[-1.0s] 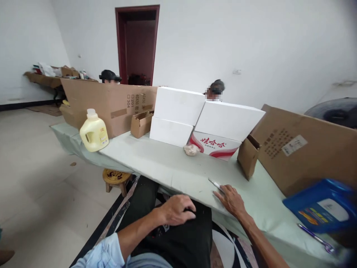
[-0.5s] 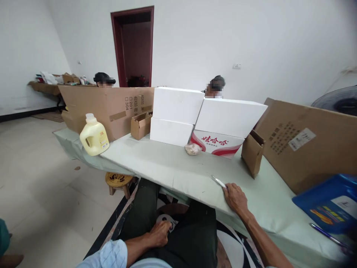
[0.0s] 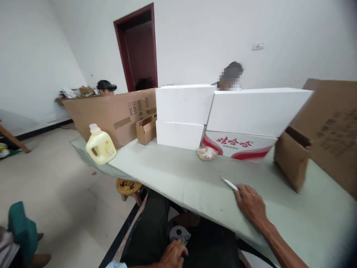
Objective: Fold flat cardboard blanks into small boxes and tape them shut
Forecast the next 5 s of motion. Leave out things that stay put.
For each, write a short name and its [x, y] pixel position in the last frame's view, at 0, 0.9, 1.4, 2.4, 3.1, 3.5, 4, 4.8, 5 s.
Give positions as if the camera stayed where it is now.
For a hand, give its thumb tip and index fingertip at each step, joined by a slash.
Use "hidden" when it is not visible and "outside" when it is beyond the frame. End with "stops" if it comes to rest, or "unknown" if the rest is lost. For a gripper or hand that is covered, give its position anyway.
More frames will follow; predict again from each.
small brown cardboard box: [146, 130] [146, 132] [143, 147] [172, 182] [174, 181] [178, 188] [185, 194] [180, 182] [178, 182]
white utility knife: [231, 185] [232, 186] [232, 185] [231, 202] [231, 202] [231, 202] [231, 189] [231, 177] [210, 184]
strip of clear tape: hidden hidden hidden hidden hidden hidden [186, 193] [174, 174] [173, 174]
left hand: [179, 265]/[186, 257] [148, 130]/[145, 127] [131, 148]/[130, 151] [138, 200]/[142, 202] [143, 199]/[144, 173] [141, 199]/[145, 184] [155, 211]/[155, 171] [154, 204]/[148, 172] [153, 204]/[147, 178]
right hand: [235, 189]/[235, 190] [236, 190]/[236, 191] [236, 188]/[235, 191] [185, 207]/[187, 186] [185, 184]/[185, 181] [195, 175]/[204, 182] [193, 175]/[201, 184] [234, 184]/[232, 185] [213, 190]/[210, 185]

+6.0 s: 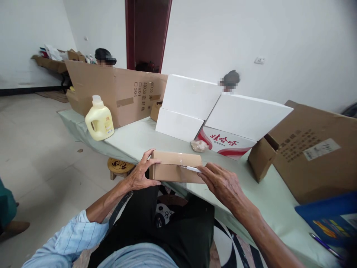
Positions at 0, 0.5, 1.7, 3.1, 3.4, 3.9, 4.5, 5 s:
white utility knife: [193, 169] [193, 168] [220, 184] stops
left hand: [159, 183]/[161, 162] [158, 184]/[161, 161] [158, 159]/[161, 151] [175, 168]/[177, 166] [175, 164]/[176, 168] [176, 163]/[176, 168] [176, 165]/[174, 169] [172, 165]/[173, 168]
right hand: [199, 173]/[199, 172] [201, 168]/[204, 173] [194, 170]/[194, 160] [186, 169]/[185, 165] [186, 168]/[184, 165] stops

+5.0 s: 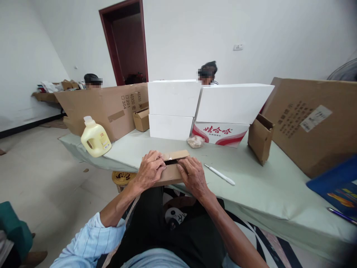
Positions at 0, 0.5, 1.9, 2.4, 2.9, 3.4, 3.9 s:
small brown cardboard box: [170, 167] [166, 176] [165, 180] [169, 181] [180, 175] [184, 173] [172, 175]
strip of clear tape: [167, 157] [164, 165] [162, 159] [173, 140] hidden hidden hidden
left hand: [164, 165]/[165, 168] [161, 172]/[161, 173] [166, 153]/[161, 157] [179, 138]/[172, 140] [197, 135]/[197, 137] [197, 150]/[199, 146] [186, 137]/[191, 136]
right hand: [179, 164]/[177, 166] [180, 174]/[180, 165] [180, 178]/[177, 170] [184, 179]/[182, 172] [186, 182]/[185, 176] [187, 182]/[186, 177] [186, 173]/[185, 165]

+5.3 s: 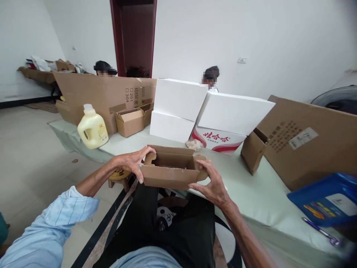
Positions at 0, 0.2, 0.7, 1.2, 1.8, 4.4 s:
small brown cardboard box: [172, 167] [175, 167] [175, 169] [181, 176] [327, 165] hidden
left hand: [143, 183]/[157, 156] [148, 181]/[153, 152] [158, 162]/[143, 141] [163, 155]/[147, 137] [154, 171]/[152, 166] [128, 126]/[123, 120]
right hand: [188, 182]/[194, 160] [192, 177]/[200, 161] [191, 174]/[197, 165] [199, 194]/[202, 203] [306, 186]/[301, 189] unknown

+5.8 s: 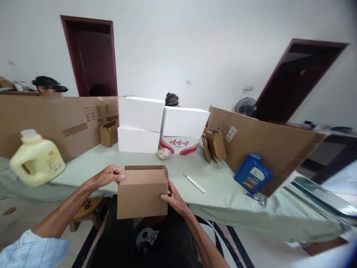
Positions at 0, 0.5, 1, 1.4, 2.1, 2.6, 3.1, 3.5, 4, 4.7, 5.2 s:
small brown cardboard box: [142, 192] [153, 194] [156, 195] [153, 180] [142, 178] [142, 178] [142, 179] [140, 180] [140, 180] [139, 181] [143, 180]
white utility knife: [195, 183] [195, 183] [195, 183] [195, 183] [190, 179] [193, 179] [169, 178] [163, 178] [163, 179] [184, 167] [188, 184]
left hand: [127, 176]/[122, 180] [120, 206]/[133, 186] unknown
right hand: [163, 194]/[164, 174] [169, 179]/[166, 183] [180, 177]/[169, 183] [178, 174]/[171, 183] [187, 181]/[190, 179] [196, 182]/[195, 184] [172, 179]/[172, 180] [169, 179]/[169, 179] [169, 180]/[169, 179] [185, 171]/[187, 176] [179, 175]/[177, 170]

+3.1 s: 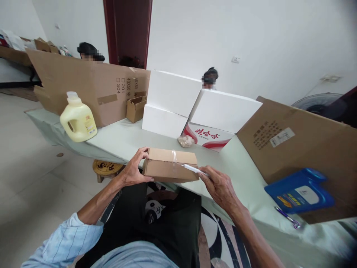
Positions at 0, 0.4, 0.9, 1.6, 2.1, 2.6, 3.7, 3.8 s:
white utility knife: [195, 170] [189, 168] [189, 169] [215, 163] [217, 182] stops
left hand: [152, 178]/[149, 161] [152, 179]/[149, 161] [152, 180]/[150, 162] [150, 181]/[147, 157] [149, 177]/[150, 158] [160, 165]/[164, 157] [167, 164]/[166, 169] [168, 166]/[166, 171]
right hand: [200, 173]/[197, 173] [196, 172]/[195, 171] [197, 173]/[195, 172] [216, 168]/[215, 173] [204, 169]/[203, 164] [181, 163]/[177, 156] [178, 160]/[176, 160] [177, 161]/[175, 161]

